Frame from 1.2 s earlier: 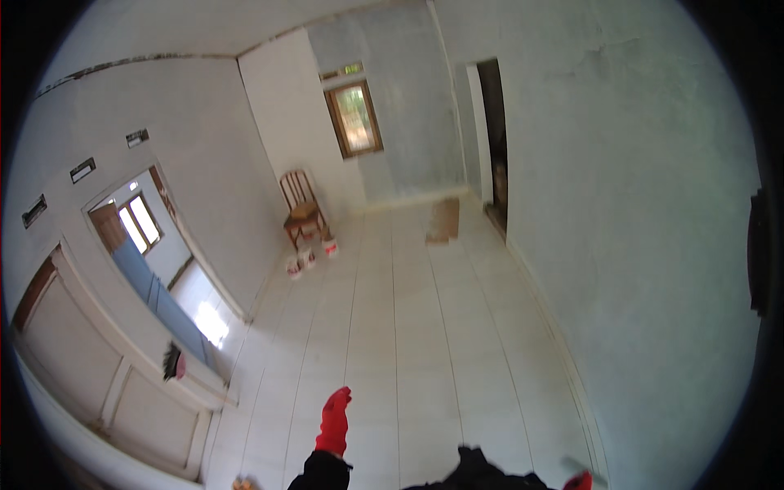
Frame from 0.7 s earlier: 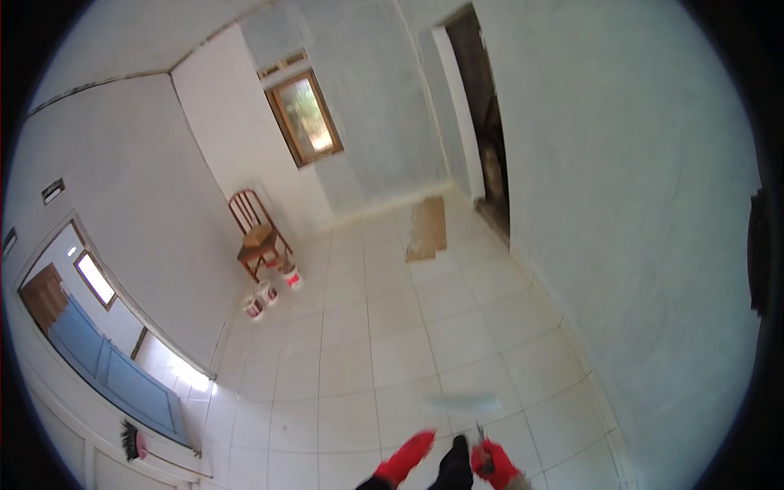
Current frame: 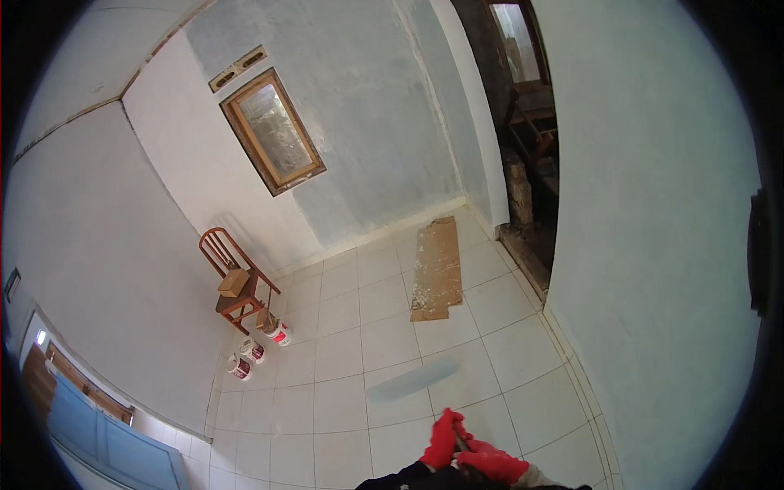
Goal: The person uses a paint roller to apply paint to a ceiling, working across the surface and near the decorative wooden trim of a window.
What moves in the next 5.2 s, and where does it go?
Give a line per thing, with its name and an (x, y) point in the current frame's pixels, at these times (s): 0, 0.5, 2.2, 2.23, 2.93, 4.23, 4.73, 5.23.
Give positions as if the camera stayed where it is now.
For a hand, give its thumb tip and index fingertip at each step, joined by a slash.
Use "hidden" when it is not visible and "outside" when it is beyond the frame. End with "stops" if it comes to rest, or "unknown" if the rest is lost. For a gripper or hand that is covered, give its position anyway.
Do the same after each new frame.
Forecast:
paint roller: (413, 380) (394, 282) (374, 175) (374, 175) (372, 185) (333, 335) (399, 421) outside
left hand: (448, 409)/(461, 418) (427, 298)/(438, 306) (400, 175)/(403, 178) (400, 174)/(403, 178) (397, 179)/(400, 182) (335, 310)/(332, 316) (356, 392)/(355, 399) outside
right hand: (457, 454)/(454, 453) (445, 318)/(445, 313) (410, 183)/(409, 188) (410, 182)/(409, 187) (409, 185)/(407, 189) (350, 297)/(349, 302) (359, 375)/(361, 383) (326, 486)/(327, 487)

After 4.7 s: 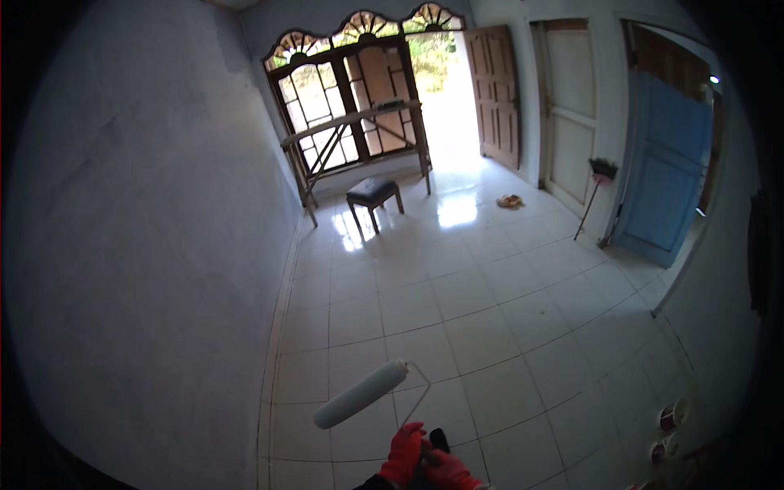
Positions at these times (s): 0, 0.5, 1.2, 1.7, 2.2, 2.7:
paint roller: (360, 393) (420, 264) (393, 186) (406, 144) (398, 97) (397, 84)
left hand: (422, 434)/(425, 426) (448, 294)/(450, 294) (350, 258)/(353, 265) (388, 184)/(391, 187) (377, 154)/(377, 156) (380, 117)/(374, 114)
right hand: (430, 462)/(426, 451) (444, 321)/(446, 322) (412, 209)/(414, 211) (416, 161)/(417, 163) (411, 113)/(410, 115) (411, 99)/(411, 96)

